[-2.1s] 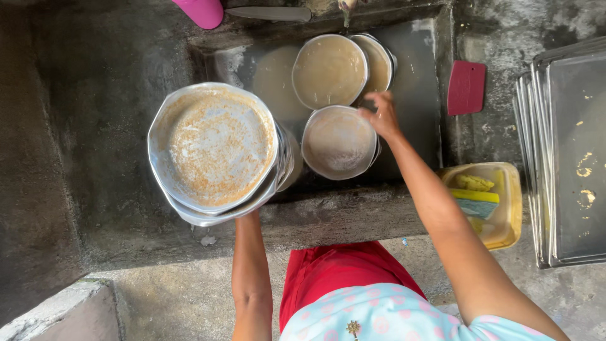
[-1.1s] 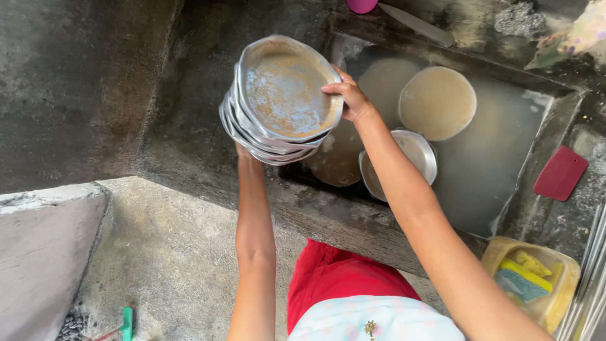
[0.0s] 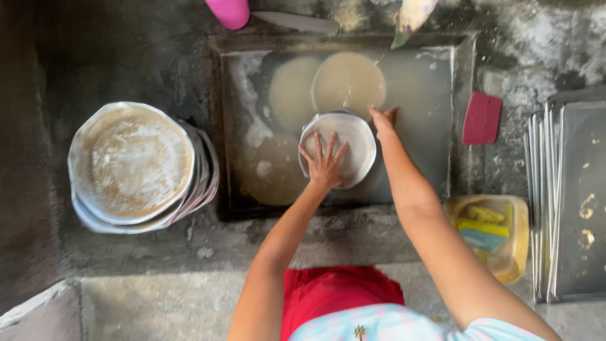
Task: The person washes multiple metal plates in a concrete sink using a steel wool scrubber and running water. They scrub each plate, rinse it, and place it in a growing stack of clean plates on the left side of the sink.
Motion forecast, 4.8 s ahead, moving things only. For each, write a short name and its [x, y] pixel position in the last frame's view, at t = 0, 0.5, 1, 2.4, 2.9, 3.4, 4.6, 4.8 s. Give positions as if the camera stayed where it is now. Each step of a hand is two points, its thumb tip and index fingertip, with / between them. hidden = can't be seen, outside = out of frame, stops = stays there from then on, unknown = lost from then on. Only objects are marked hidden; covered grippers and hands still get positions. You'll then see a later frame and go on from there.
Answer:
short stack of metal plates: [297, 93] [297, 93] [297, 93] [298, 100] [292, 102] [306, 99] [398, 89] [398, 91]
stack of soaking metal plates: [337, 150] [346, 165] [347, 166] [354, 163] stops
metal plate with brown residue: hidden hidden hidden [259, 175] [259, 176] [257, 176] [267, 163] [267, 163]
left hand: [343, 190]/[346, 145] [355, 201]/[355, 157] [352, 195]/[355, 157] [291, 202]/[272, 163] [291, 203]/[274, 164] [291, 176]/[262, 149] [323, 135]/[322, 138] [330, 138]/[329, 139]
right hand: [368, 103]/[398, 100] [383, 103]/[404, 101] [397, 104]/[418, 97] [322, 105]/[341, 93] [320, 109]/[332, 97] [339, 105]/[350, 95] [411, 96]/[440, 90] [407, 102]/[412, 109]

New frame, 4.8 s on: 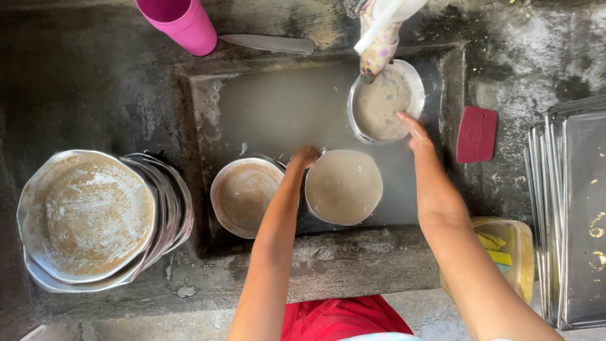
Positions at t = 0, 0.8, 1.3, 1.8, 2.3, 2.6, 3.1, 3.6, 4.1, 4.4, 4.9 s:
tall stack of dirty metal plates: [98, 220] [98, 220] [98, 220] [98, 220] [98, 214] [228, 180] [420, 96] [415, 97] [412, 96] [420, 100] [405, 95]
short stack of metal plates: [386, 100] [362, 103] [288, 120] [293, 111] stops
left hand: [316, 155]/[316, 156] [318, 157]/[318, 154] [285, 172]/[282, 171] [186, 233]/[184, 224] [68, 264]/[91, 233] [158, 219]/[174, 180] [363, 95]/[374, 91] [380, 125]/[360, 105] [382, 123]/[359, 103] [380, 146]/[357, 122] [363, 170]/[354, 143]
right hand: [396, 113]/[404, 118] [381, 121]/[409, 97] [311, 127]/[334, 105] [210, 155]/[219, 118] [142, 191]/[125, 159] [275, 163]/[277, 127] [458, 105]/[471, 85] [382, 124]/[397, 86] [383, 122]/[396, 88] [400, 118]/[424, 97] [418, 126]/[429, 128]

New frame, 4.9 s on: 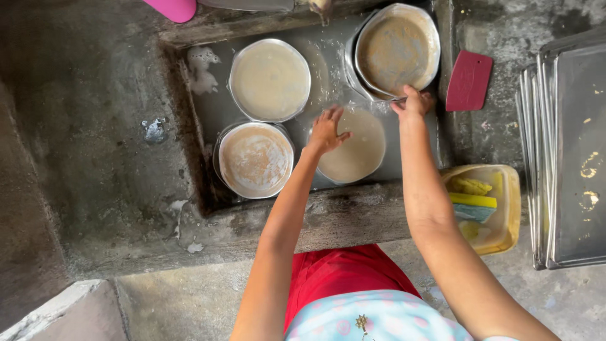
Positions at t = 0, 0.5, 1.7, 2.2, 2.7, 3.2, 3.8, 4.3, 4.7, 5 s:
tall stack of dirty metal plates: [394, 53] [397, 62] [375, 81] [357, 95] [309, 82] [402, 104] [390, 112] [347, 68] [342, 64] [342, 58]
metal plate with brown residue: [256, 160] [261, 159] [258, 172] [254, 174] [243, 153] stops
left hand: [349, 132]/[339, 105] [244, 123]/[231, 128] [268, 116]/[246, 109] [258, 123]/[243, 122] [278, 91]/[266, 92] [316, 162]/[300, 163] [274, 106]/[289, 107] [269, 117]/[281, 111] [283, 106]/[290, 103] [288, 105]/[295, 103]
right hand: [407, 84]/[420, 86] [408, 89]/[405, 97] [387, 120]/[393, 105] [406, 129]/[412, 116] [332, 84]/[354, 68] [426, 117]/[444, 95] [413, 128]/[435, 105] [363, 73]/[381, 41] [359, 65]/[374, 28] [346, 83]/[360, 50]

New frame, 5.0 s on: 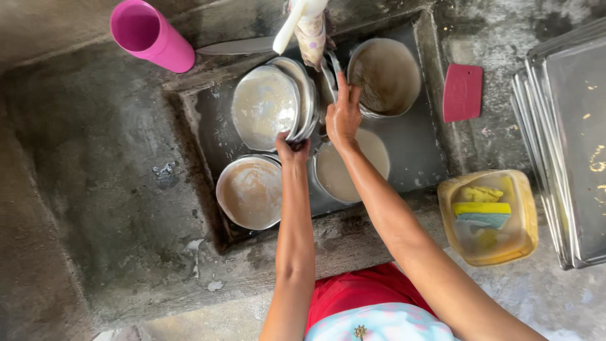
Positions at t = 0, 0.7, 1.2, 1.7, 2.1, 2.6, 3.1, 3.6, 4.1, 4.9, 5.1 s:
tall stack of dirty metal plates: [330, 81] [371, 77] [371, 77] [376, 79] [371, 81] [383, 63] stops
short stack of metal plates: [273, 105] [267, 106] [280, 103] [282, 104] [288, 101] [277, 103] [297, 103] [295, 90] stops
yellow and green sponge: [482, 214] [482, 214] [482, 214] [482, 214] [482, 214] [482, 214] [482, 214] [482, 214] [482, 214] [480, 199] [481, 206]
left hand: [285, 131]/[291, 128] [286, 136]/[282, 134] [292, 135]/[280, 131] [292, 136]/[292, 135] [293, 138]/[296, 134] [293, 141]/[281, 133] [289, 132]/[248, 117] [306, 120]/[279, 92] [402, 194]/[406, 169] [384, 192]/[381, 173] [297, 194]/[284, 180]
right hand: [338, 105]/[346, 73] [338, 108]/[333, 84] [392, 99]/[409, 87] [404, 101]/[416, 90] [397, 95]/[410, 74] [321, 98]/[328, 85] [322, 112]/[342, 77] [361, 99]/[378, 77] [507, 94]/[524, 71] [498, 207]/[494, 203] [493, 211]/[485, 197]

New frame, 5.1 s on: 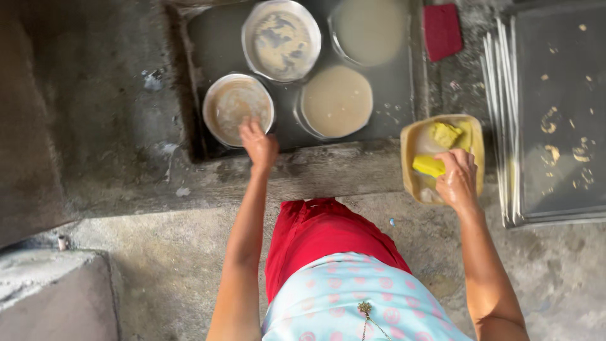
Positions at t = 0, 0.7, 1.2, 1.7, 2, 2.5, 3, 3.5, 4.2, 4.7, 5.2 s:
metal plate with brown residue: [239, 111] [235, 108] [245, 110] [219, 96] [304, 95] [303, 89] stops
round metal plate: hidden hidden hidden hidden [240, 111] [240, 111] [244, 101] [238, 102] [226, 99] [222, 100] [225, 107]
steel wool scrubber: hidden hidden hidden [355, 96] [356, 102] [300, 115] [248, 123] [243, 124] [274, 116] [261, 118] [241, 78]
yellow and green sponge: [429, 166] hidden hidden [405, 167] stops
left hand: [269, 136]/[257, 118] [242, 121]/[220, 99] [230, 132]/[215, 125] [209, 120]/[196, 95] [291, 110]/[285, 84] [228, 112]/[218, 105] [230, 128]/[221, 118] [229, 131]/[215, 113] [220, 129]/[208, 111] [215, 128]/[207, 108] [223, 131]/[214, 104]
right hand: [439, 172]/[433, 157] outside outside [339, 91]/[344, 77] [337, 100]/[343, 88] [285, 115]/[283, 101] [238, 122]/[230, 115] [231, 121]/[222, 113] [264, 114]/[253, 111] [253, 117]/[241, 112] [217, 84]/[203, 78]

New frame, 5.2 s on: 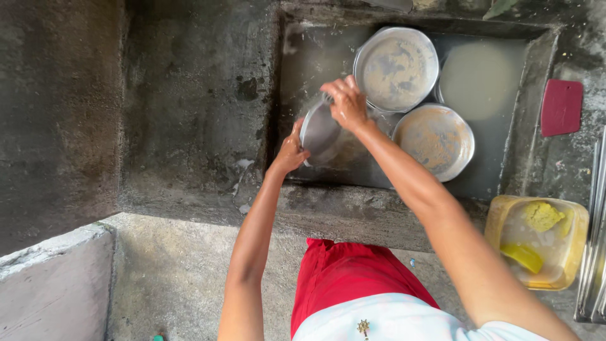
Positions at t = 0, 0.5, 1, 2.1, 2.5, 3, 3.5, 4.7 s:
round metal plate: [324, 128] [326, 130] [323, 133] [312, 84] [226, 109] [210, 119] stops
steel wool scrubber: [333, 96] [301, 101] [342, 122] [330, 133] [342, 142] [354, 111] [321, 147] [304, 100]
left hand: [309, 151]/[306, 119] [304, 149]/[303, 117] [307, 155]/[302, 139] [300, 126]/[288, 105] [226, 138]/[208, 139] [285, 140]/[284, 133] [297, 142]/[297, 137] [312, 151]/[307, 119]
right hand: [326, 104]/[315, 94] [305, 108]/[294, 103] [333, 127]/[340, 115] [327, 115]/[326, 118] [340, 124]/[339, 120] [354, 123]/[359, 107] [326, 149]/[318, 138] [311, 98]/[298, 99]

